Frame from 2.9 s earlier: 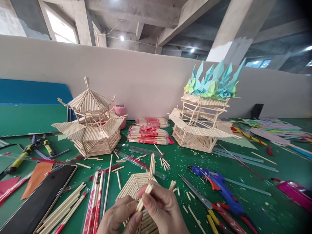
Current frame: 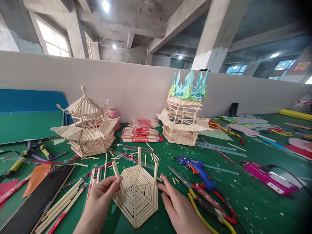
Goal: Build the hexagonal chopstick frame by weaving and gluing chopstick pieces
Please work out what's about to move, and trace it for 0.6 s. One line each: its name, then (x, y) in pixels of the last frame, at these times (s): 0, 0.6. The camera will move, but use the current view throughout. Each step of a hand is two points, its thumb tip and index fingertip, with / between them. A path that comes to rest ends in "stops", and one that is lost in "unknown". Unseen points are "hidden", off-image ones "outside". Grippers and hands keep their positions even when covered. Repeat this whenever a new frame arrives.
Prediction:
short bundle of chopstick pieces: (118, 177) (118, 186)
left hand: (123, 178)/(127, 182) (125, 188)/(127, 191)
right hand: (166, 195)/(158, 173) (167, 180)/(163, 166)

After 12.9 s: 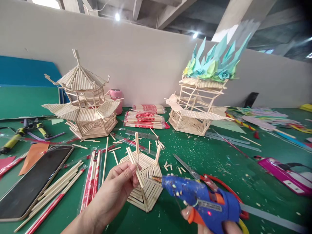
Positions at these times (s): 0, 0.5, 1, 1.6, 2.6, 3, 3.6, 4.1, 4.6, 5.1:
short bundle of chopstick pieces: (135, 167) (140, 168) (139, 175) (148, 188) (144, 189) (144, 191) (144, 190) (143, 190) (143, 190) (142, 186)
blue hot glue gun: hidden (215, 161) (204, 147) (206, 152) stops
left hand: (139, 165)/(140, 170) (144, 168)/(145, 180) (145, 174)/(144, 188) (152, 194)/(153, 205) (148, 196)/(148, 206) (148, 198)/(149, 206) (147, 199)/(149, 204) (146, 199)/(152, 201) (146, 199)/(152, 202) (145, 198)/(147, 209)

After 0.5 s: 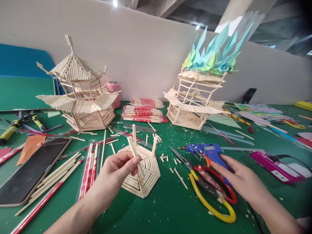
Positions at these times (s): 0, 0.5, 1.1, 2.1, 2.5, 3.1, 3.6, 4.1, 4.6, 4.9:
short bundle of chopstick pieces: (136, 157) (135, 164) (144, 176) (140, 178) (140, 179) (140, 178) (140, 178) (139, 178) (138, 174) (139, 174)
blue hot glue gun: (210, 153) (200, 140) (201, 144) stops
left hand: (140, 158)/(141, 168) (141, 163)/(140, 175) (148, 181)/(148, 191) (144, 184)/(143, 192) (144, 186)/(144, 193) (143, 186)/(145, 191) (141, 187)/(148, 188) (141, 186)/(148, 189) (141, 185)/(142, 195) (142, 186)/(142, 195)
right hand: (213, 160)/(210, 156) (203, 142)/(205, 140) (152, 174)/(145, 170) (150, 168)/(143, 171) (150, 168)/(143, 172) (150, 168)/(144, 172) (150, 169)/(143, 174) (149, 170)/(141, 173) (137, 179)/(133, 183) (137, 178)/(133, 184)

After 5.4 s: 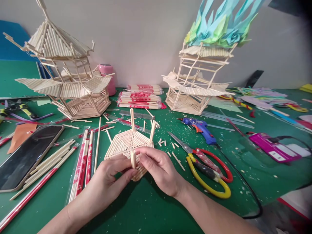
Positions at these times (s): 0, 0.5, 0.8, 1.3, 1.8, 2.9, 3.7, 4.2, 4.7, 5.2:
left hand: (136, 170)/(141, 176) (136, 170)/(145, 167) (137, 170)/(147, 166) (136, 172)/(146, 167) (136, 171)/(142, 177) (136, 169)/(136, 181) stops
right hand: (140, 155)/(129, 158) (140, 154)/(129, 157) (140, 155)/(128, 156) (140, 154)/(129, 155) (139, 154)/(128, 154) (166, 144)/(154, 150) (170, 138)/(160, 148) (143, 154)/(138, 166) stops

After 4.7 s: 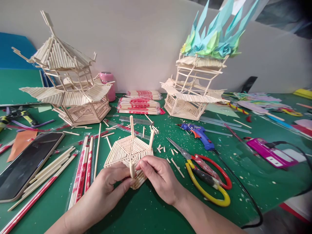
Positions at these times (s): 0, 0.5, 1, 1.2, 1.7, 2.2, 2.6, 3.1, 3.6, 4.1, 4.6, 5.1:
left hand: (135, 178)/(138, 189) (136, 178)/(136, 188) (135, 180)/(142, 180) (135, 181)/(143, 180) (137, 178)/(141, 185) (136, 177)/(137, 187) (136, 176)/(138, 187) (136, 178)/(138, 188) (135, 178)/(138, 187) (136, 178)/(137, 188) (138, 180)/(144, 184) (139, 177)/(142, 185)
right hand: (142, 162)/(138, 175) (141, 162)/(137, 174) (143, 162)/(138, 173) (145, 160)/(139, 171) (143, 161)/(138, 172) (142, 161)/(137, 172) (141, 162)/(136, 175) (141, 163)/(136, 174) (142, 163)/(137, 176) (142, 162)/(137, 175) (133, 180)/(130, 169) (132, 176)/(130, 181)

